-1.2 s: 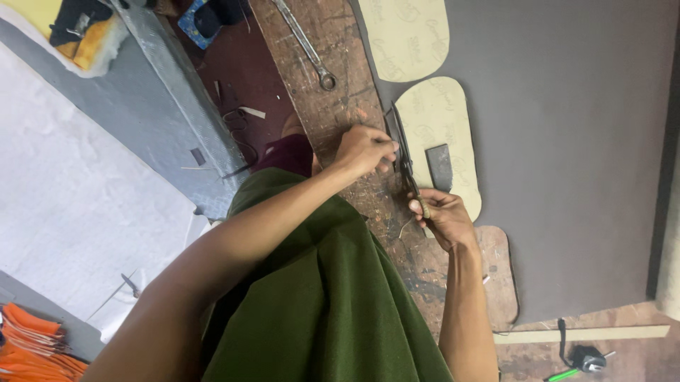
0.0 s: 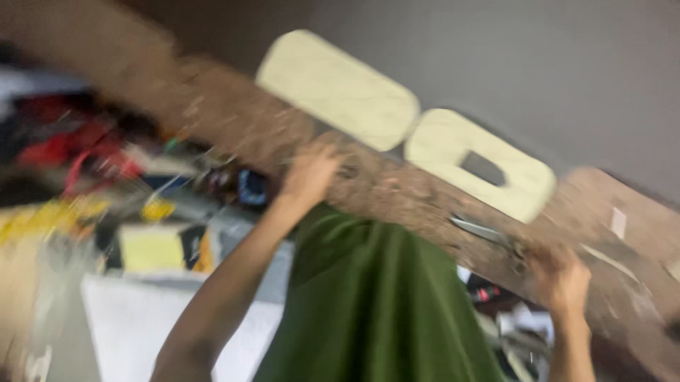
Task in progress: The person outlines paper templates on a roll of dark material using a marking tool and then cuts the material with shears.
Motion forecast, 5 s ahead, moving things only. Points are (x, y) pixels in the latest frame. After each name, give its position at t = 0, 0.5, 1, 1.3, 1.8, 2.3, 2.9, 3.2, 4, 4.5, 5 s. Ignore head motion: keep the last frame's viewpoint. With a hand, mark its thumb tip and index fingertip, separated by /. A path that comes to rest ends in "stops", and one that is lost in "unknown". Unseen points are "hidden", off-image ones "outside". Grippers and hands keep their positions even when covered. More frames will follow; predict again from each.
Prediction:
small white marking tool: (618, 222) (650, 222) (636, 210) (535, 195) (452, 178) (449, 178) (434, 168) (432, 164) (432, 156) stops
left hand: (324, 169)/(341, 153) (396, 166)/(403, 157) (431, 159)/(438, 154) (429, 157)/(435, 156) (432, 161)/(438, 155) (426, 155)/(428, 153) (422, 145)/(420, 148) (422, 149)/(424, 148) stops
right hand: (529, 260)/(535, 253) (632, 237)/(651, 229) (610, 216)/(619, 210) (515, 195)/(520, 188) (442, 173)/(446, 166) (445, 176)/(446, 163) (429, 170)/(433, 164) (427, 166)/(433, 159) (428, 164)/(432, 159) (428, 164)/(432, 159) (425, 168)/(427, 161)

